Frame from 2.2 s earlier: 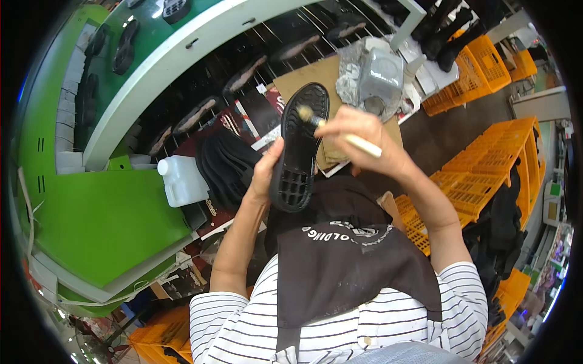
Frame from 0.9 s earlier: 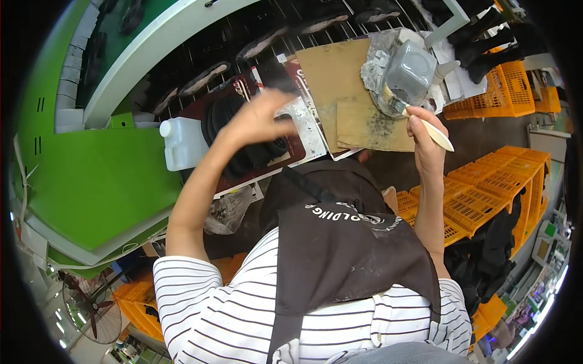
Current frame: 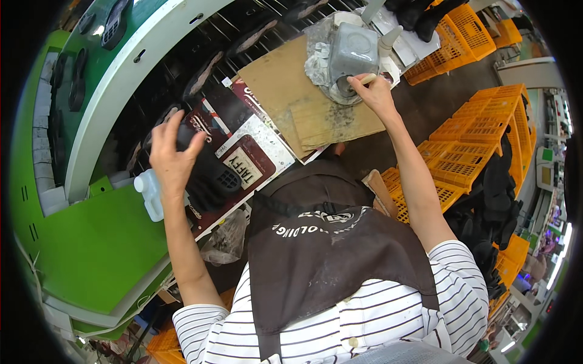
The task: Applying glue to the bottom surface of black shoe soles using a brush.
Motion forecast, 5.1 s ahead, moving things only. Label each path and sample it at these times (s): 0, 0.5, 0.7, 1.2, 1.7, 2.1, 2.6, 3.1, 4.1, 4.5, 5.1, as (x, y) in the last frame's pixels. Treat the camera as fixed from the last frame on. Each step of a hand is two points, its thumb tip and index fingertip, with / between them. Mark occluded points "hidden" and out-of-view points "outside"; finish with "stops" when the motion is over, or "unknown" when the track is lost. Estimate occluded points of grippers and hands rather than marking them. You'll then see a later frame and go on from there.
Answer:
white-handled glue brush: (366, 81) (376, 95) (378, 102) (377, 106) (376, 97) (376, 88) (332, 113) (294, 142) (311, 87) (306, 97) (299, 145)
black shoe sole: (189, 146) (196, 117) (202, 111) (220, 97) (214, 128) (204, 128) (239, 125) (259, 125) (276, 141) (267, 138) (254, 132)
left hand: (201, 134)/(181, 117) (166, 158)/(185, 142) (181, 155)/(204, 134) (197, 155)/(234, 122) (209, 172)/(242, 92) (269, 114)/(231, 79) (305, 110)/(263, 71) (323, 117)/(291, 78) (294, 193)/(314, 147) (244, 141)/(276, 130) (221, 125)/(264, 122)
right hand: (350, 80)/(354, 82) (374, 85)/(366, 90) (376, 92)/(369, 95) (375, 102)/(372, 96) (380, 97)/(378, 90) (390, 86)/(376, 80) (332, 111)/(322, 102) (286, 136)/(276, 131) (297, 85)/(288, 83) (292, 94)/(285, 94) (284, 149)/(275, 144)

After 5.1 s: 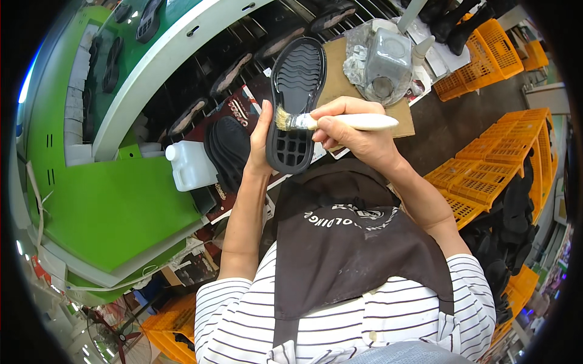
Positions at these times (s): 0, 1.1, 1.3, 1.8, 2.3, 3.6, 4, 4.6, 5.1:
white-handled glue brush: (335, 122) (341, 146) (349, 146) (402, 109) (395, 102) (360, 105) (345, 124) (354, 133) (428, 97)
black shoe sole: (296, 105) (329, 162) (329, 166) (314, 140) (321, 141) (308, 121) (301, 108) (280, 92) (318, 72)
left hand: (262, 101)/(303, 103) (324, 141)/(341, 150) (327, 150)/(339, 152) (284, 114)/(322, 129) (290, 118)/(328, 131) (279, 119)/(313, 126) (273, 110)/(309, 116) (274, 111)/(290, 93) (290, 76)/(337, 78)
right hand: (322, 122)/(313, 119) (344, 169)/(328, 157) (352, 169)/(337, 162) (401, 127)/(392, 120) (384, 108)/(378, 98) (349, 113)/(344, 107) (337, 131)/(331, 130) (337, 135)/(335, 133) (437, 91)/(426, 92)

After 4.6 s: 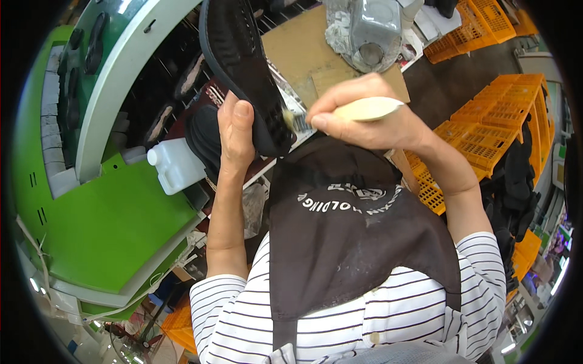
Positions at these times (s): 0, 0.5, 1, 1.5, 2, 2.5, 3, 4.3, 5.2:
white-handled glue brush: (341, 115) (423, 64) (422, 79) (401, 82) (403, 57) (396, 52) (402, 67) (399, 67) (340, 105)
black shoe sole: (248, 77) (291, 46) outside hidden hidden hidden hidden hidden hidden
black shoe sole: (206, 132) (206, 132) (206, 132) (218, 133) (223, 124) (221, 125) (216, 115) (249, 78) (307, 88)
left hand: (242, 101)/(261, 75) (258, 56)/(314, 50) outside (252, 143)/(217, 141) (254, 140)/(222, 129) (234, 135)/(225, 142) (217, 131)/(219, 111) (282, 90)/(250, 57) (350, 99)/(310, 54)
right hand: (320, 120)/(318, 117) (434, 57)/(421, 59) (428, 72)/(416, 74) (404, 73)/(394, 74) (394, 50)/(394, 54) (386, 43)/(386, 54) (395, 62)/(391, 60) (408, 65)/(400, 63) (331, 107)/(324, 98)

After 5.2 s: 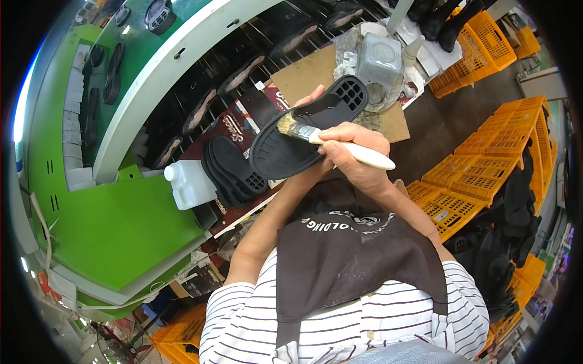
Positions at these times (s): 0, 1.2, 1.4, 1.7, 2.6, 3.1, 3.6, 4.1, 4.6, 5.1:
white-handled glue brush: (335, 143) (347, 96) (341, 107) (333, 123) (320, 161) (325, 170) (329, 174) (331, 164) (366, 158) (353, 160)
black shoe sole: (306, 129) (306, 135) (302, 137) (297, 138) (286, 127) (301, 147) (312, 169) (324, 178) (311, 169) (307, 158)
left hand: (347, 137)/(314, 97) (272, 125)/(324, 138) (269, 123)/(319, 135) (263, 124)/(313, 132) (258, 112)/(297, 113) (283, 118)/(311, 118) (318, 144)/(337, 163) (335, 167)/(338, 179) (313, 138)/(335, 169) (286, 131)/(328, 154)
right hand: (327, 144)/(322, 137) (336, 100)/(333, 90) (331, 114)/(327, 103) (323, 133)/(320, 121) (311, 173)/(305, 160) (319, 188)/(312, 173) (329, 196)/(321, 183) (342, 184)/(324, 184) (373, 171)/(361, 175) (360, 174)/(347, 171)

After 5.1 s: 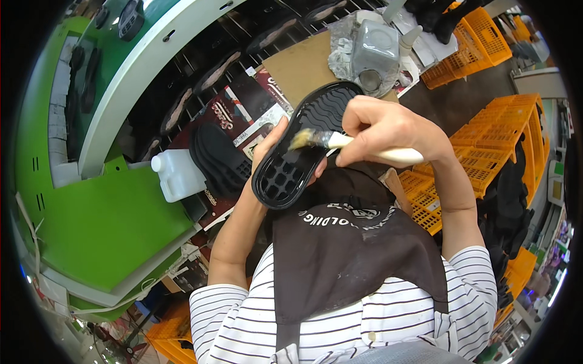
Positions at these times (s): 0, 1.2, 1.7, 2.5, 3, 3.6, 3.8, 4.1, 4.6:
white-handled glue brush: (355, 146) (342, 165) (334, 149) (356, 88) (328, 128) (355, 113) (369, 118) (384, 115) (402, 111)
black shoe sole: (303, 144) (298, 127) (301, 125) (303, 112) (294, 110) (304, 97) (331, 90) (348, 83) (391, 80)
left hand: (281, 116)/(326, 140) (271, 112)/(311, 117) (273, 109)/(313, 117) (272, 100)/(309, 109) (263, 97)/(298, 115) (277, 79)/(314, 99) (317, 68)/(346, 93) (356, 72)/(376, 100) (398, 90)/(408, 119)
right hand: (362, 160)/(349, 158) (335, 170)/(328, 166) (336, 158)/(331, 153) (339, 98)/(336, 94) (332, 146)/(322, 140) (329, 125)/(326, 122) (354, 118)/(352, 117) (368, 118)/(365, 115) (386, 113)/(381, 107)

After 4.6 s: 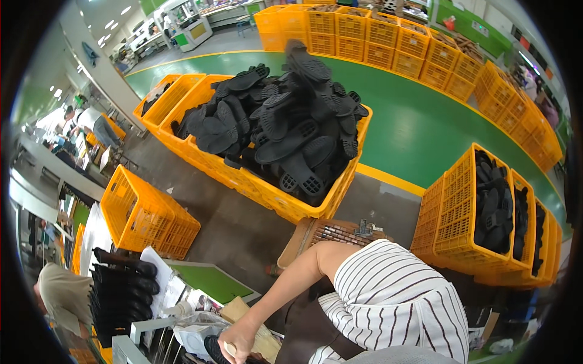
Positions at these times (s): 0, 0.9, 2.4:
white-handled glue brush: (230, 349) (226, 343) outside
black shoe sole: (217, 349) (219, 348) outside
left hand: (219, 340)/(231, 319) (218, 334)/(232, 313) outside
right hand: (239, 361)/(238, 363) (232, 355)/(229, 356) outside

